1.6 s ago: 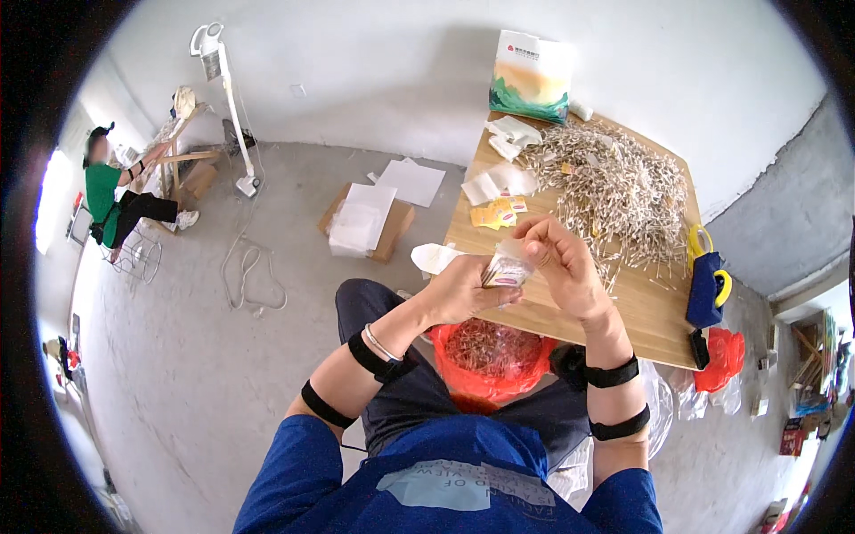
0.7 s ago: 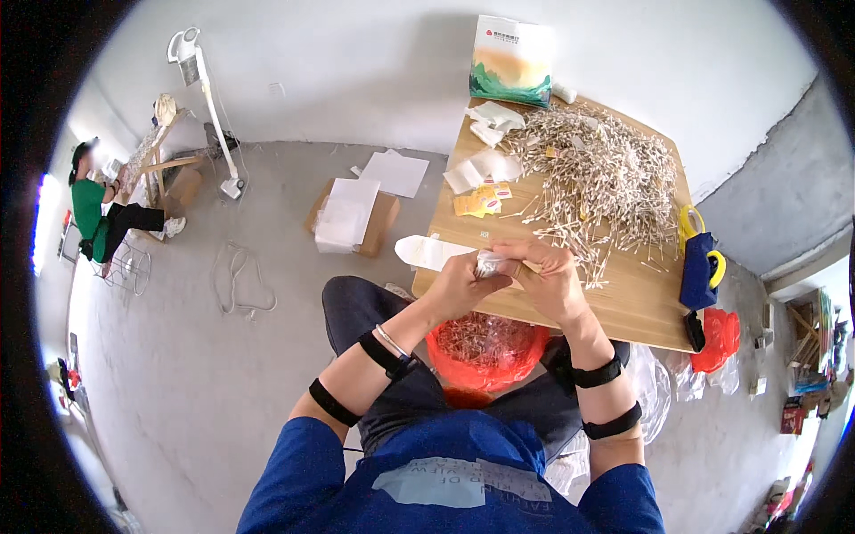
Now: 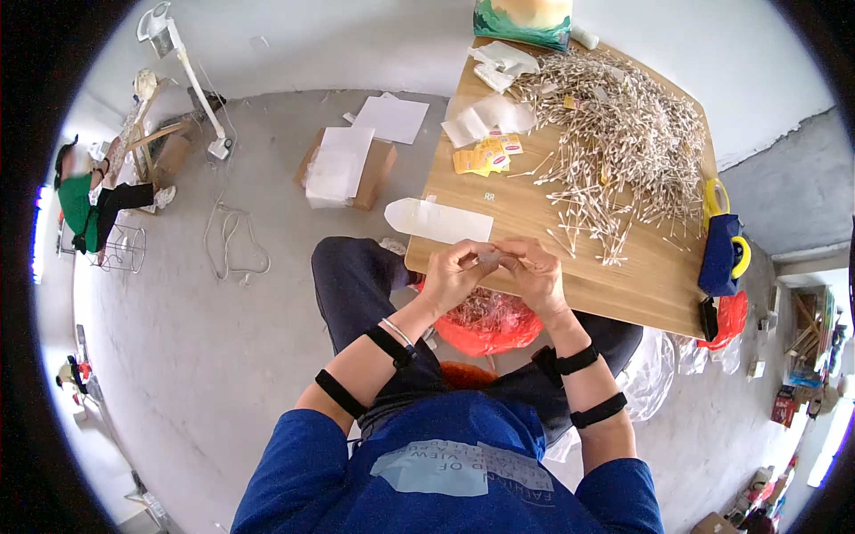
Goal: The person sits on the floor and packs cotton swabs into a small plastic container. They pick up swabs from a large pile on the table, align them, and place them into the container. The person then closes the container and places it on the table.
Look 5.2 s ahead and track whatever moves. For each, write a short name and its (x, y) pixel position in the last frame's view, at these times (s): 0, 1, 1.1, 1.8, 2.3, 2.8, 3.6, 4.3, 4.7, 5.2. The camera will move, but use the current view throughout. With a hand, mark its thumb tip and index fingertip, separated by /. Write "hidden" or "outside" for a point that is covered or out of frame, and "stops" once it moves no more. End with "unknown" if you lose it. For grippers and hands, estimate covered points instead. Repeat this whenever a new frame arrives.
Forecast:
small clear plastic bag of cotton swabs: (490, 258) (497, 259) (497, 259) (497, 256) (497, 256) (501, 260) hidden (501, 241) (500, 245) (497, 248)
left hand: (495, 263)/(494, 249) (497, 251)/(496, 255) (496, 250)/(495, 254) (495, 252)/(489, 252) (497, 263)/(492, 252) (493, 263)/(497, 256) (495, 257)/(501, 243) (495, 249)/(496, 226) (502, 252)/(498, 236) (499, 253)/(497, 245)
right hand: (502, 260)/(500, 248) (505, 260)/(505, 256) (503, 260)/(503, 256) (503, 253)/(501, 254) (501, 263)/(500, 250) (519, 267)/(508, 254) (518, 260)/(511, 239) (516, 252)/(512, 236) (508, 254)/(504, 239) (507, 256)/(503, 243)

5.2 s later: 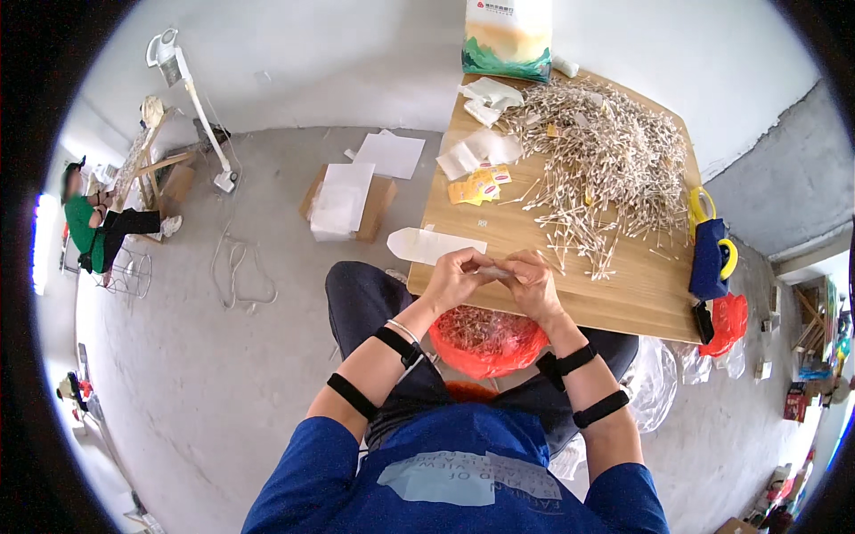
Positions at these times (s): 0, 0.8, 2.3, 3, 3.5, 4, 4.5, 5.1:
left hand: (494, 276)/(491, 268) (490, 276)/(487, 264) (486, 273)/(490, 270) (482, 275)/(485, 267) (480, 280)/(490, 267) (482, 281)/(491, 264) (481, 263)/(481, 254) (478, 266)/(478, 260)

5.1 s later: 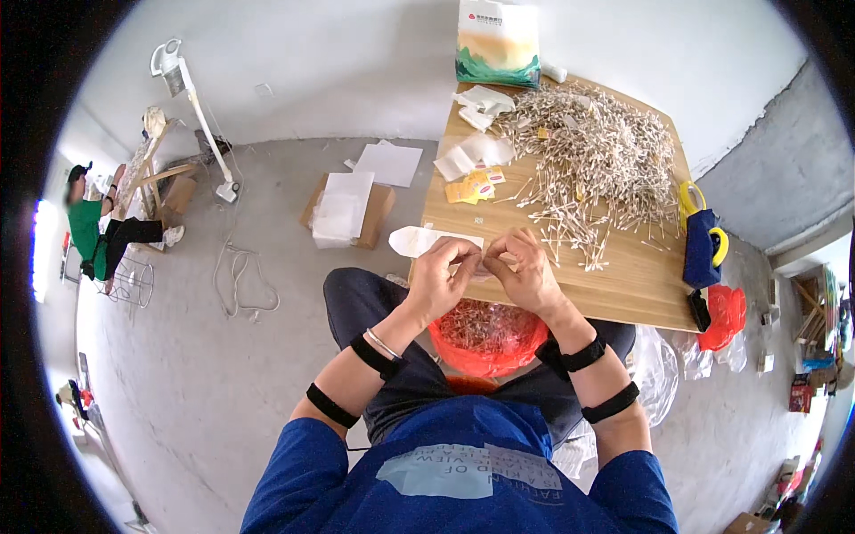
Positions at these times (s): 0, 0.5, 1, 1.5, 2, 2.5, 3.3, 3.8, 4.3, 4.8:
left hand: (474, 257)/(475, 251) (465, 249)/(464, 247) (471, 263)/(473, 250) (472, 264)/(470, 253) (473, 252)/(475, 251) (485, 262)/(488, 255) (491, 269)/(492, 264) (490, 265)/(493, 263) (483, 272)/(490, 270) (489, 266)/(491, 265)
right hand: (487, 262)/(492, 256) (498, 258)/(501, 253) (488, 259)/(489, 252) (486, 261)/(491, 258) (502, 264)/(506, 259) (495, 263)/(498, 257) (502, 268)/(503, 262) (498, 268)/(502, 269) stops

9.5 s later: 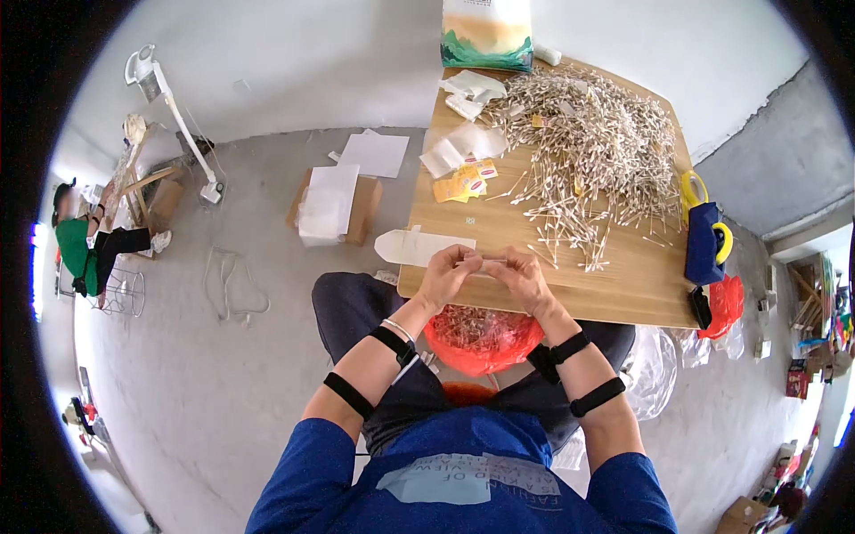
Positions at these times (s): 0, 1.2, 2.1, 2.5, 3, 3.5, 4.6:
small clear plastic bag of cotton swabs: (482, 267) (503, 303) (498, 310) (487, 294) (497, 298) (503, 304) (505, 305)
left hand: (478, 261)/(478, 262) (490, 314)/(504, 295) (506, 339)/(510, 308) (508, 322)/(510, 297) (507, 325)/(508, 288) (500, 325)/(503, 290) (491, 327)/(502, 288)
right hand: (487, 268)/(481, 261) (496, 268)/(483, 268) (495, 277)/(477, 281) (508, 267)/(478, 269) (487, 312)/(478, 294) (488, 317)/(480, 296) (489, 322)/(481, 291)

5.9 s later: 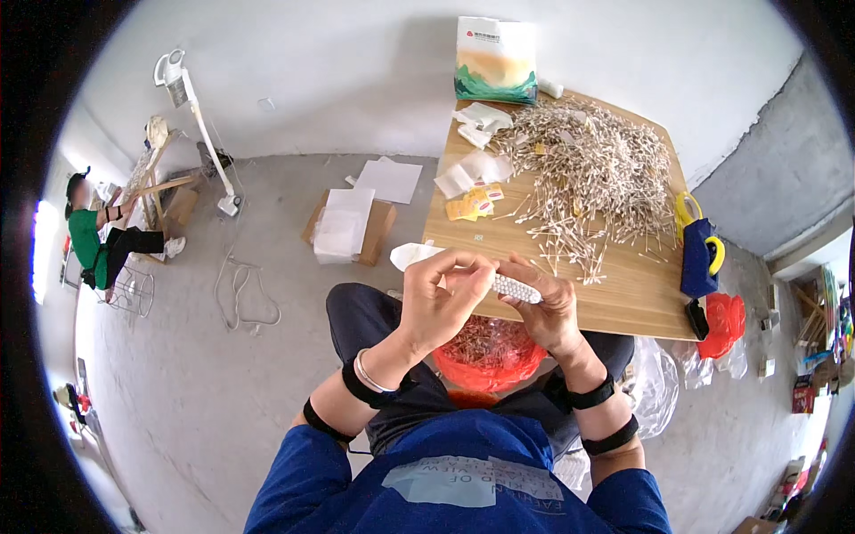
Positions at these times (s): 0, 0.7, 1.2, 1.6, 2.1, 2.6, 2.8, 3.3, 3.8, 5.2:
small clear plastic bag of cotton swabs: (514, 287) (507, 297) (507, 290) (512, 292) (516, 292) (518, 290) (511, 288) (496, 269) (493, 273) (488, 279)
left hand: (481, 269)/(489, 267) (525, 311)/(523, 291) (528, 317)/(525, 280) (513, 310)/(513, 280) (513, 310)/(514, 278) (507, 299)/(512, 266) (455, 248)/(480, 248) (491, 280)/(491, 264) (489, 283)/(489, 264) (483, 286)/(484, 272)
right hand: (502, 296)/(494, 272) (496, 312)/(493, 298) (498, 309)/(492, 291) (503, 309)/(495, 289) (505, 307)/(499, 286) (507, 305)/(502, 278) (508, 298)/(499, 275) (522, 273)/(532, 235) (496, 280)/(496, 265) (494, 286)/(495, 272)

